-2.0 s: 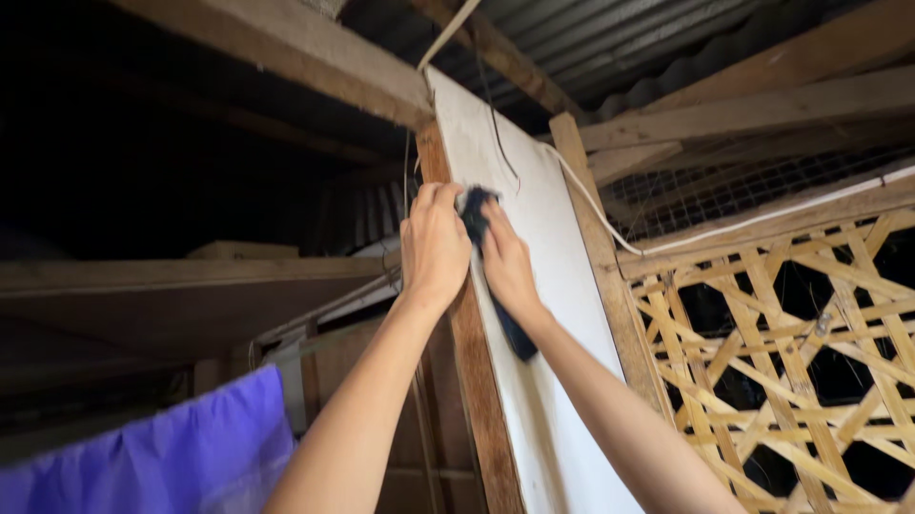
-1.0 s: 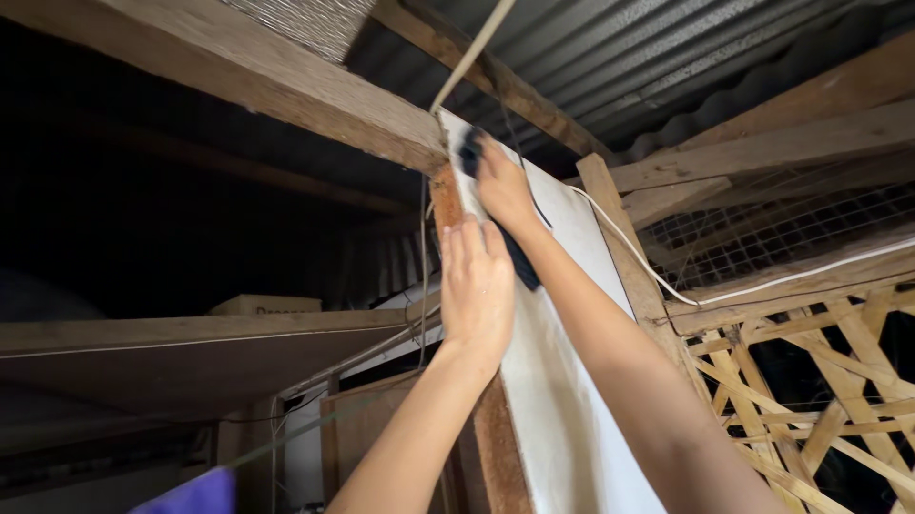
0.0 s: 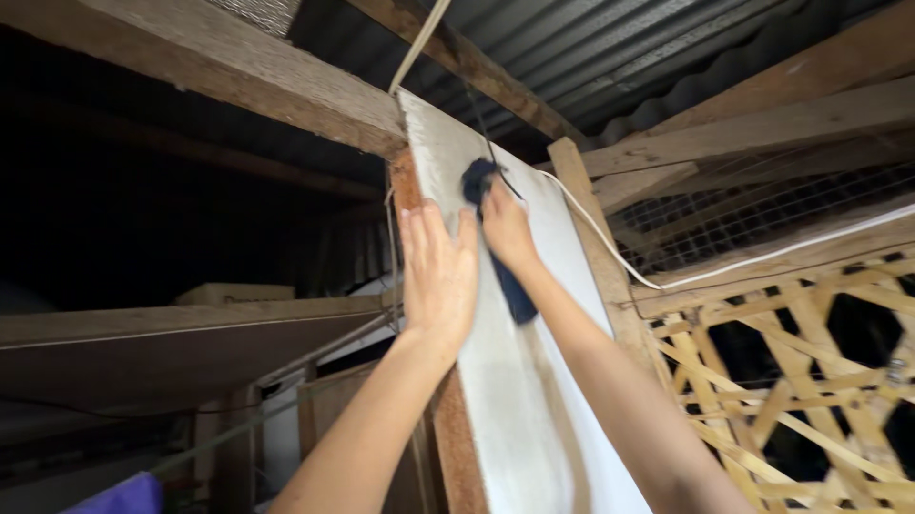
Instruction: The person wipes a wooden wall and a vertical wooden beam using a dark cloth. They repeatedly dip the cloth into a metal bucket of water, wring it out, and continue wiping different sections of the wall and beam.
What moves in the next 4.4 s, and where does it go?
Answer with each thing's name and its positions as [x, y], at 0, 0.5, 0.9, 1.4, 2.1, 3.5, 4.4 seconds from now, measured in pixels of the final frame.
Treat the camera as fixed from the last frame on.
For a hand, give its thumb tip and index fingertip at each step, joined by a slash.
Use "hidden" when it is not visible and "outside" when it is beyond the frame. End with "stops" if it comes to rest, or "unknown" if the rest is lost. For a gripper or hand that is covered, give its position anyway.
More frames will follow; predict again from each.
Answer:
dark cloth: [479, 183] [553, 379] [583, 296] [549, 214] [536, 201] [531, 257] [469, 218]
left hand: [458, 242]/[459, 206] [516, 254]/[522, 224] [513, 274]/[513, 262] [515, 277]/[515, 258] [526, 284]/[521, 279] [559, 314]/[573, 297] [398, 245]/[402, 210]
right hand: [492, 202]/[489, 183] [534, 284]/[524, 251] [578, 294]/[581, 281] [543, 204]/[547, 201] [547, 213]/[549, 203] [540, 279]/[544, 251] [489, 244]/[478, 208]

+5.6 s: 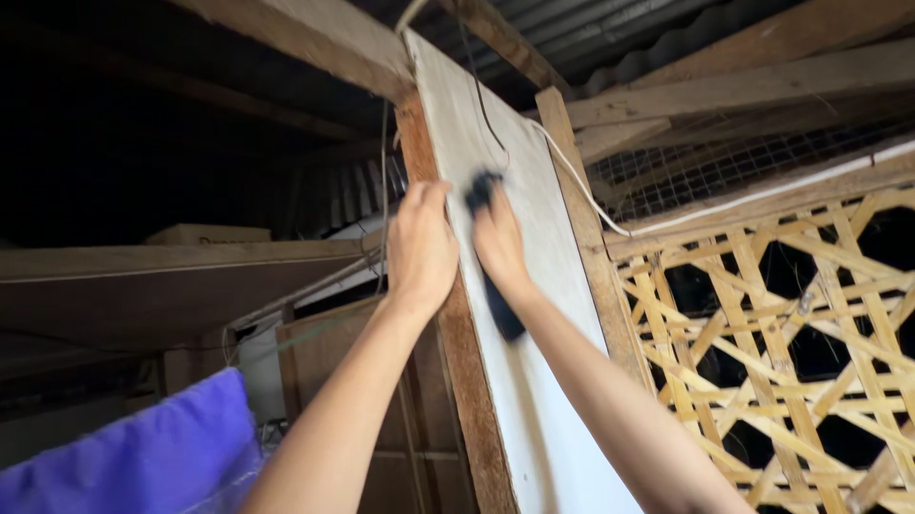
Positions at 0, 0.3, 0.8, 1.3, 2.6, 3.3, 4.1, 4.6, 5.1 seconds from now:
dark cloth: [480, 194] [487, 294] [461, 217] [564, 395] [613, 438] [572, 494] [621, 475] [570, 326] [591, 357]
left hand: [436, 222]/[446, 187] [426, 226]/[433, 178] [433, 261]/[441, 212] [503, 296]/[521, 288] [529, 312]/[543, 316] [519, 333]/[540, 326] [530, 335]/[547, 335] [549, 322]/[548, 322] [552, 310]/[556, 313]
right hand: [486, 207]/[491, 177] [500, 339]/[499, 290] [476, 239]/[473, 205] [559, 406]/[551, 394] [609, 441]/[602, 455] outside/[573, 479] [614, 478]/[614, 483] [574, 343]/[574, 314] [591, 365]/[594, 361]

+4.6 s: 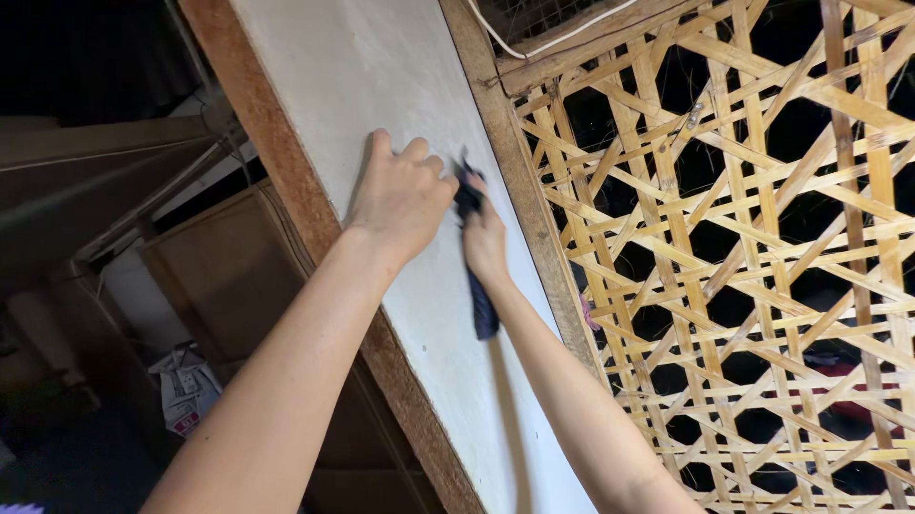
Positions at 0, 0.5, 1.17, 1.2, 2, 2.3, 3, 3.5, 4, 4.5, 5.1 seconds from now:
dark cloth: [467, 197] [498, 226] [427, 46] [434, 48] outside outside outside [471, 133] [496, 181] [485, 194] [520, 259]
left hand: [432, 195]/[433, 196] [437, 180]/[444, 183] [403, 127]/[411, 123] [402, 128]/[412, 123] [412, 103]/[413, 101] [412, 108]/[414, 107] [412, 93]/[416, 93] [423, 95]/[441, 76] [455, 187]/[462, 189] [462, 214]/[471, 213] [465, 253]/[467, 245]
right hand: [474, 216]/[471, 181] [498, 234]/[501, 230] [435, 59]/[435, 43] [436, 52]/[438, 39] outside outside [395, 6]/outside [476, 148]/[472, 121] [498, 191]/[496, 177] [476, 211]/[477, 207] [519, 261]/[521, 265]

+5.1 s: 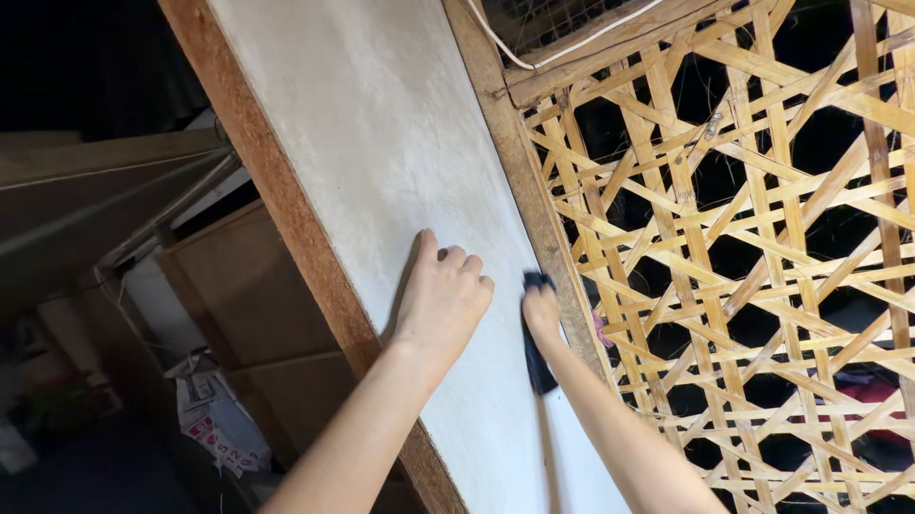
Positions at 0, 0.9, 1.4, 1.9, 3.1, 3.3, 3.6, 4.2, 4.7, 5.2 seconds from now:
dark cloth: [536, 284] [478, 167] [545, 269] [502, 236] [512, 310] [417, 164] [503, 346] [484, 344] [511, 384] [580, 463]
left hand: [467, 296]/[471, 285] [467, 300]/[465, 293] [470, 302]/[467, 294] [475, 298]/[481, 287] [425, 256]/[439, 245] [388, 247]/[405, 226] [415, 294]/[435, 285] [417, 398]/[439, 373] [495, 462]/[508, 436] [532, 467]/[528, 441]
right hand: [536, 287]/[537, 291] [482, 183]/[483, 176] [538, 276]/[541, 278] [483, 283]/[497, 262] [505, 326]/[502, 322] [408, 200]/[420, 173] [496, 368]/[484, 358] [474, 371]/[478, 329] [493, 433]/[499, 417] [565, 469]/[564, 475]

